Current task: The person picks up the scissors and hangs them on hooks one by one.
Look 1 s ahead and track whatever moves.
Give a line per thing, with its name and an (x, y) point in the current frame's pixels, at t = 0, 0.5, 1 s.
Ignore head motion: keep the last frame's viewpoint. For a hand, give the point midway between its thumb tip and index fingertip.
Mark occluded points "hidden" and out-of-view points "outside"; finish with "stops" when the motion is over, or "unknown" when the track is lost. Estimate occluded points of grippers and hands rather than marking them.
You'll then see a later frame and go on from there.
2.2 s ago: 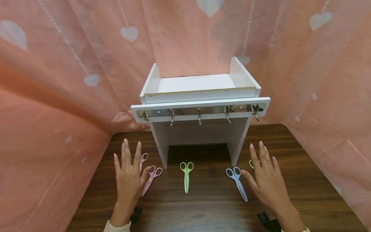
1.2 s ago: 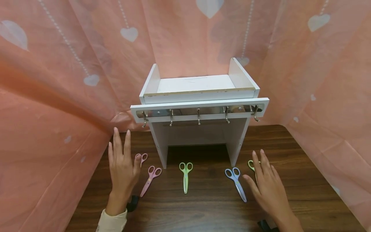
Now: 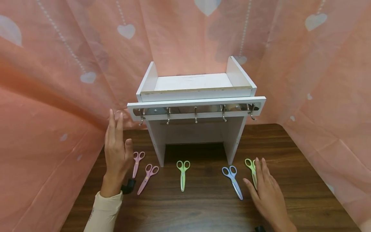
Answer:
left hand: (129, 126) (123, 119) (125, 109)

